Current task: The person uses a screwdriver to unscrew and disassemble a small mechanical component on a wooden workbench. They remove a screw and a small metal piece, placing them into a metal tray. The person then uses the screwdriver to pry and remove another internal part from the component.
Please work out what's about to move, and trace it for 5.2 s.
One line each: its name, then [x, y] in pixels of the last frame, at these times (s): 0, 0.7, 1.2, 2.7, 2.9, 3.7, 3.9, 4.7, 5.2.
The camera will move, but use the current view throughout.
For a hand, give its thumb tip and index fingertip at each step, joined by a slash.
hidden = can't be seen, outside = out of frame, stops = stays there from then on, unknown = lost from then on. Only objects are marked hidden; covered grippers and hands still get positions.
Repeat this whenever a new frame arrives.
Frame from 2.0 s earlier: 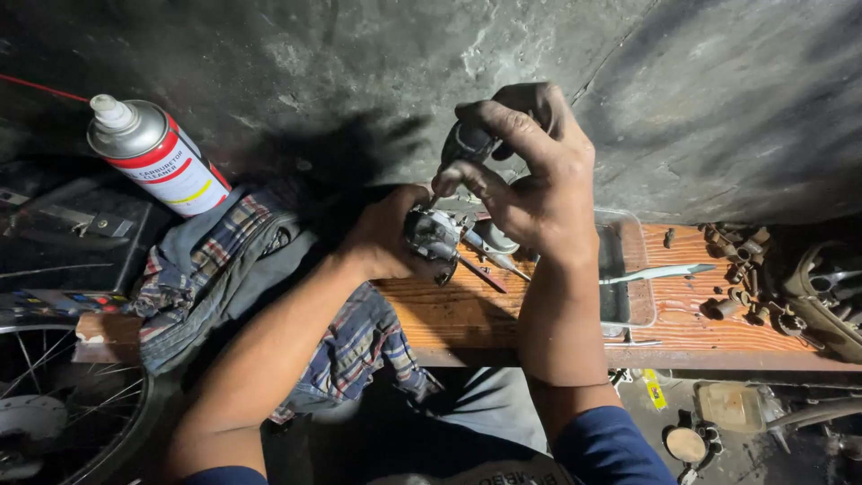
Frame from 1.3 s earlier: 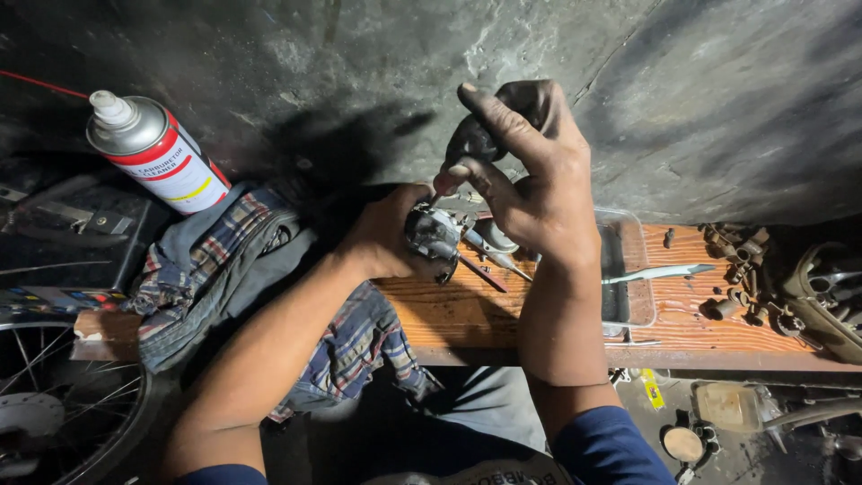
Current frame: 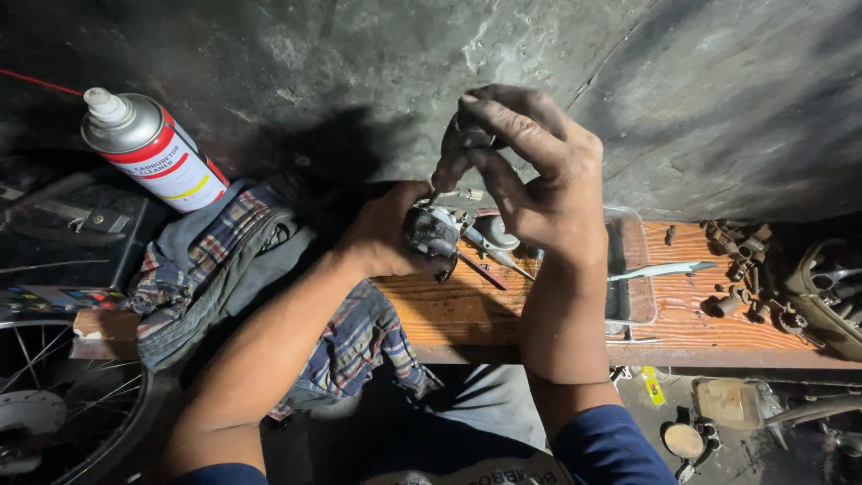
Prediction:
right hand: [478, 143]/[468, 103] [489, 155]/[467, 110] [494, 155]/[473, 103] [502, 167]/[484, 88] [448, 162]/[466, 90] [506, 175]/[475, 91] [449, 161]/[466, 92] [494, 170]/[471, 105] [459, 151]/[468, 99]

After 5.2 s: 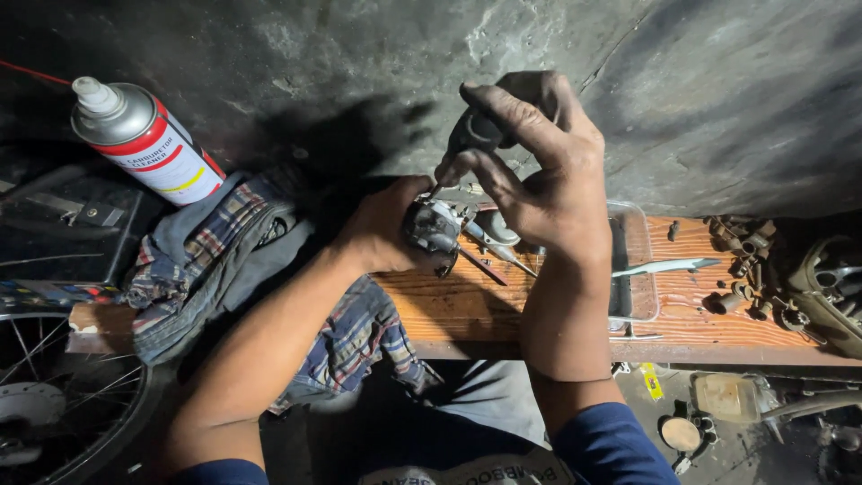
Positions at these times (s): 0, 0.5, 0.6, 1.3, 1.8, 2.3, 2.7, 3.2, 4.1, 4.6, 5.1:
left hand: [448, 262]/[442, 195] [447, 261]/[438, 198] [445, 261]/[438, 192] [444, 260]/[441, 201] [445, 261]/[444, 189] [447, 260]/[440, 174] [443, 260]/[436, 168] [445, 261]/[443, 184] [445, 260]/[447, 183] [443, 262]/[449, 176] [447, 258]/[448, 186]
right hand: [461, 144]/[472, 89] [458, 150]/[468, 88] [504, 155]/[479, 90] [471, 152]/[476, 80] [507, 172]/[484, 82] [508, 182]/[483, 79] [492, 151]/[481, 84] [458, 146]/[478, 76] [497, 171]/[469, 110] [486, 193]/[477, 103] [448, 140]/[479, 87]

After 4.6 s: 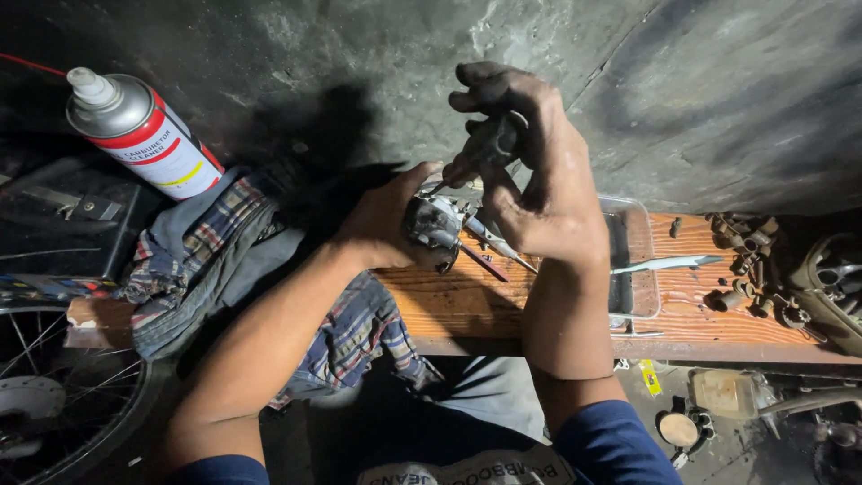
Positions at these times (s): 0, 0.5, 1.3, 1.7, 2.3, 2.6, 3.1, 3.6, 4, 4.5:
screwdriver with black and red handle: [475, 154] [481, 143] [476, 142] [482, 140] [477, 141] [481, 139] [466, 147] [473, 136] [468, 158] [466, 150]
left hand: [444, 258]/[451, 171] [448, 254]/[449, 182] [447, 253]/[449, 167] [450, 254]/[448, 168] [445, 254]/[429, 164] [444, 259]/[436, 165] [448, 257]/[436, 166] [445, 257]/[434, 165] [449, 254]/[439, 166] [451, 256]/[446, 180]
right hand: [490, 189]/[482, 97] [451, 135]/[483, 80] [436, 158]/[476, 66] [463, 144]/[488, 82] [442, 173]/[486, 46] [462, 142]/[500, 45] [476, 164]/[461, 90] [467, 137]/[488, 59] [514, 179]/[463, 115] [449, 169]/[458, 105]

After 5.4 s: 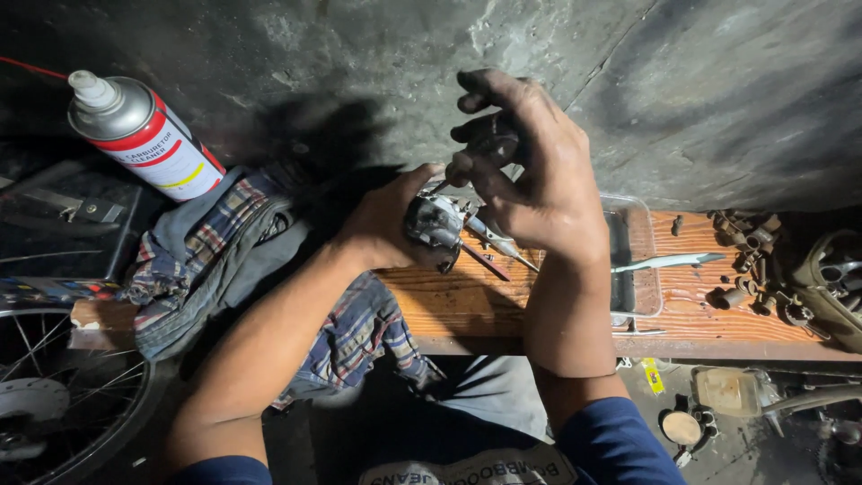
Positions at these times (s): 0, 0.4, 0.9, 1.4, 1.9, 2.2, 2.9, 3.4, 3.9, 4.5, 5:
screwdriver with black and red handle: [481, 152] [493, 160] [482, 216] [462, 300] [460, 287] [458, 288] [470, 291] stops
right hand: [476, 155]/[467, 82] [478, 155]/[504, 71] [489, 240]/[497, 183] [469, 318]/[489, 290] [491, 314]/[492, 287] [481, 308]/[486, 283] [472, 219]/[475, 200] [468, 216]/[481, 212] [484, 210]/[487, 208] [498, 232]/[497, 211] [456, 213]/[469, 198]

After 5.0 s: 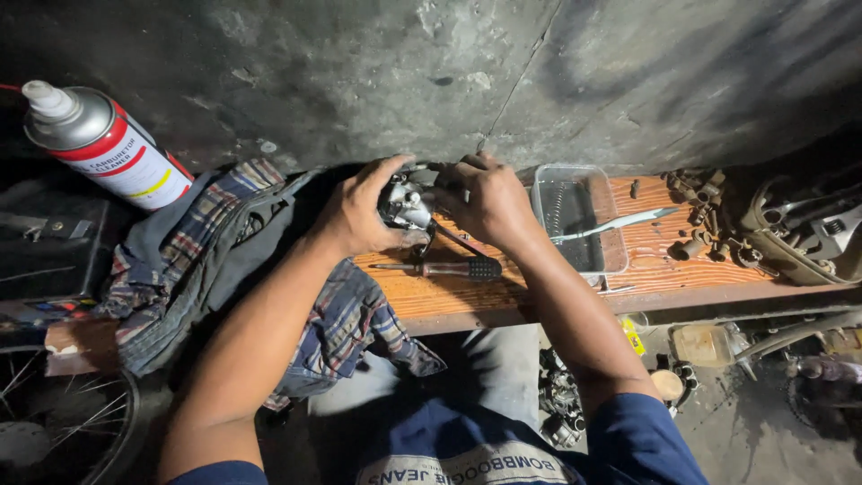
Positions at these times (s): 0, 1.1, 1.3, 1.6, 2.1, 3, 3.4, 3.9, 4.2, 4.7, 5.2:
right hand: [426, 194]/[437, 178] [437, 196]/[438, 191] [434, 197]/[438, 187] [436, 197]/[443, 188] [435, 196]/[445, 188] [431, 196]/[444, 189] [436, 196]/[436, 191] [437, 194]/[437, 189] [449, 193]/[449, 187] [492, 249]/[493, 239] [484, 248]/[483, 237]

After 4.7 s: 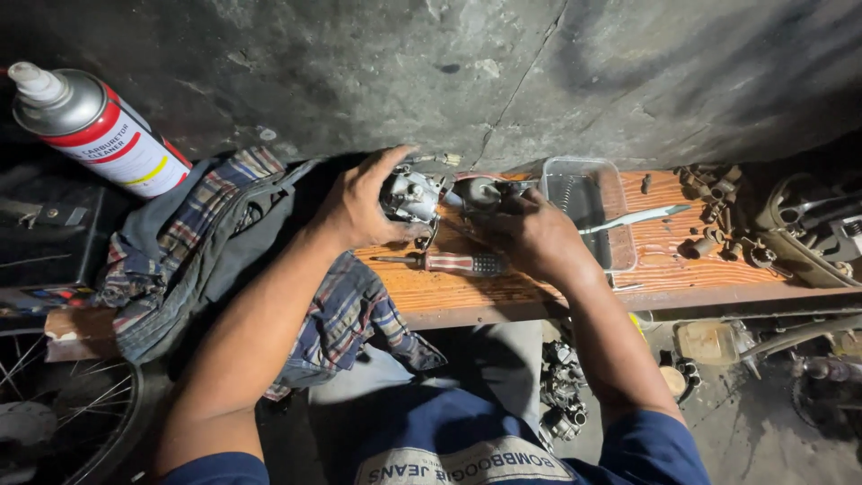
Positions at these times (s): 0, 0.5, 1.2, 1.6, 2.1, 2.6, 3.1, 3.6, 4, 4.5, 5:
left hand: [425, 235]/[414, 152] [429, 233]/[415, 147] [424, 239]/[410, 138] [426, 239]/[402, 129] [427, 236]/[404, 130] [424, 235]/[404, 125] [432, 233]/[408, 128] [428, 237]/[414, 139] [423, 232]/[422, 167] stops
right hand: [495, 244]/[497, 234] [487, 243]/[487, 231] [410, 173]/[418, 168] [408, 170]/[418, 164] [410, 169]/[414, 161] [443, 172]/[438, 161] [485, 237]/[488, 228] [466, 218]/[463, 210] [412, 227]/[427, 219] [413, 224]/[417, 215] [411, 223]/[418, 210]

